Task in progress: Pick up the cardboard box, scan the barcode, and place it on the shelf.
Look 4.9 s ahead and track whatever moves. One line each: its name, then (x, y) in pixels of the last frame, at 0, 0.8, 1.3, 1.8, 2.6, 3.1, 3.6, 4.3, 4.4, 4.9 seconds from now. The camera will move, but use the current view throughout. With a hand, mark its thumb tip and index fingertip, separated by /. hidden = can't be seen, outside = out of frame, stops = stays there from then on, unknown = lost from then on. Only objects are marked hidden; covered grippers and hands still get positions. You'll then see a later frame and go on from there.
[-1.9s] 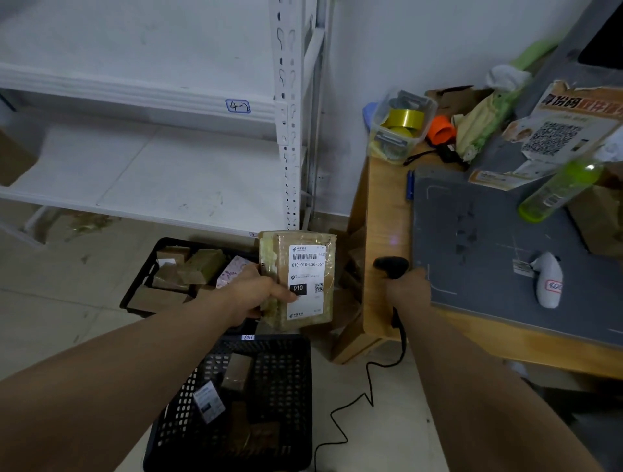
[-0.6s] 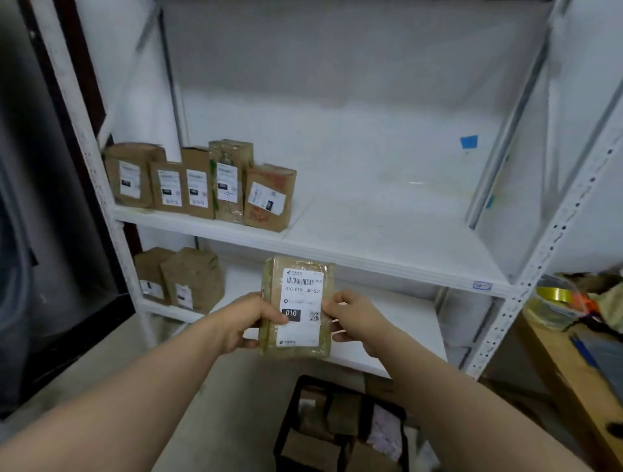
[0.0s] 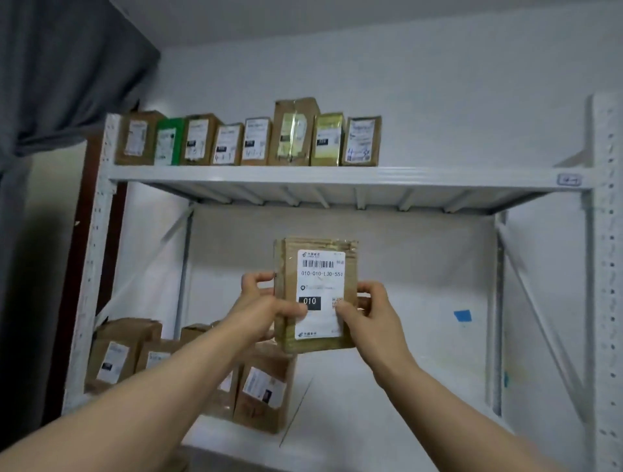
tape-wrapped cardboard box with 010 label: (317, 295) (420, 137) (413, 138) (400, 146) (400, 152) hidden hidden hidden hidden hidden
left hand: (302, 313)/(275, 277) (394, 171)/(389, 137) (393, 159)/(395, 130) (371, 162)/(385, 151) (375, 190)/(379, 183) (375, 343)/(378, 342) outside outside outside unknown
right hand: (341, 300)/(350, 285) (429, 155)/(453, 122) (422, 152)/(443, 121) (415, 155)/(426, 140) (423, 190)/(430, 174) (446, 376)/(456, 361) outside unknown

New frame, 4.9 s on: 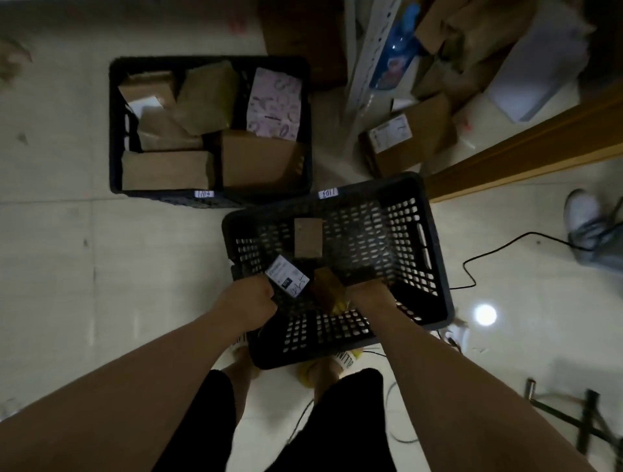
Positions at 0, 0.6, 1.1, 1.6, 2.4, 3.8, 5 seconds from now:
cardboard box with yellow tape: (329, 290) (326, 285) (334, 259) (376, 226) hidden hidden hidden
left hand: (270, 304)/(267, 301) (282, 287)/(282, 284) (296, 297)/(285, 253) (130, 436)/(226, 130) unknown
right hand: (340, 285)/(358, 289) (325, 297)/(343, 293) (369, 258)/(352, 271) outside/(402, 302) unknown

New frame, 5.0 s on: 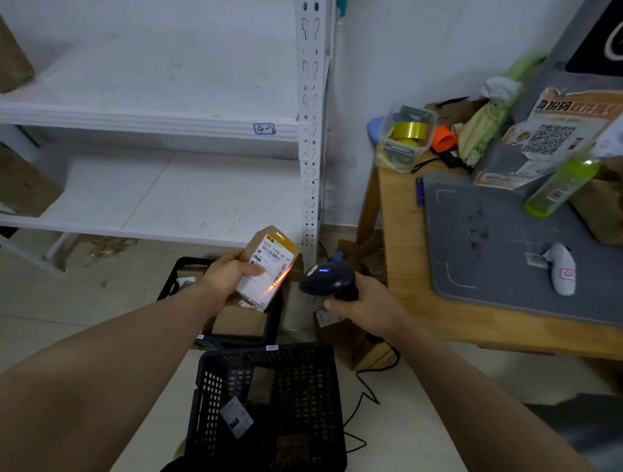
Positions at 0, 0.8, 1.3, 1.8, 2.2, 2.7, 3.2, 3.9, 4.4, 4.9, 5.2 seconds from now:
cardboard box with yellow tape: (265, 268) (270, 274) (306, 281) (295, 286) (272, 277) (1, 182) outside hidden hidden hidden hidden
black corded barcode scanner: (334, 287) (331, 286) (419, 276) (410, 273) stops
left hand: (264, 274)/(262, 259) (268, 281)/(262, 262) (308, 295)/(291, 278) (291, 303)/(286, 287) (267, 294)/(261, 276) (26, 207)/(30, 185) outside unknown
right hand: (327, 301)/(326, 284) (325, 303)/(324, 289) (415, 289)/(415, 283) (406, 282)/(431, 272) (337, 271)/(342, 255) (67, 202)/(71, 179) outside unknown

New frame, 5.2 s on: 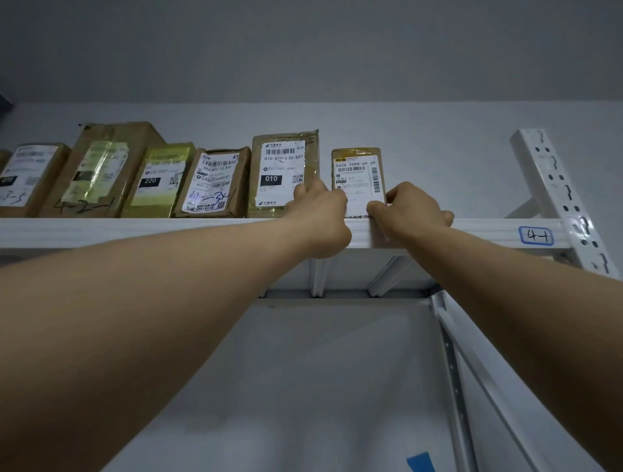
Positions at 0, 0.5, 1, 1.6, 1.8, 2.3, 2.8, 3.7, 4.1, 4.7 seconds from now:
left hand: (328, 226)/(338, 211) (326, 230)/(336, 199) (328, 237)/(338, 201) (215, 340)/(224, 332) outside unknown
right hand: (374, 198)/(384, 201) (364, 202)/(374, 207) (365, 204)/(382, 204) (415, 379)/(428, 338) outside unknown

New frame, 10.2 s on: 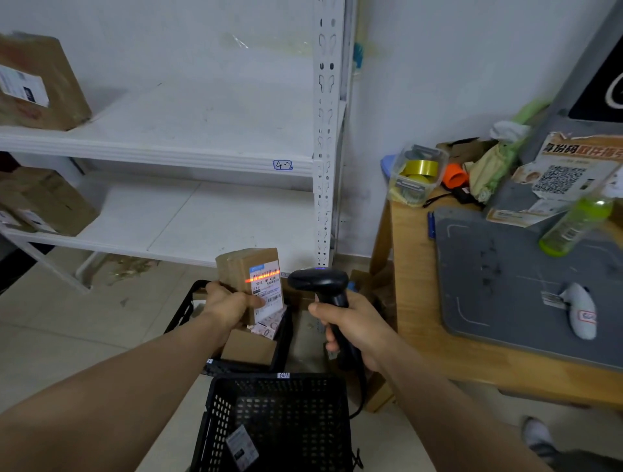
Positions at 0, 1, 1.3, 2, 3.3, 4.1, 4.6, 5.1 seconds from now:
small cardboard box with blue-marked label: (251, 284) (305, 299) (308, 306) (236, 252) outside (58, 97) stops
black corded barcode scanner: (328, 296) (417, 301) (421, 305) (390, 299) hidden hidden hidden hidden
left hand: (263, 305)/(238, 288) (311, 319)/(297, 298) (312, 327)/(300, 303) (245, 277)/(245, 254) outside (24, 122)/(29, 113) (39, 126)/(48, 120) (30, 137)/(34, 129)
right hand: (311, 307)/(315, 308) (416, 318)/(422, 313) (420, 323)/(435, 312) (265, 242)/(272, 242) outside (73, 117)/(100, 93) (78, 114)/(98, 91) (72, 120)/(108, 99)

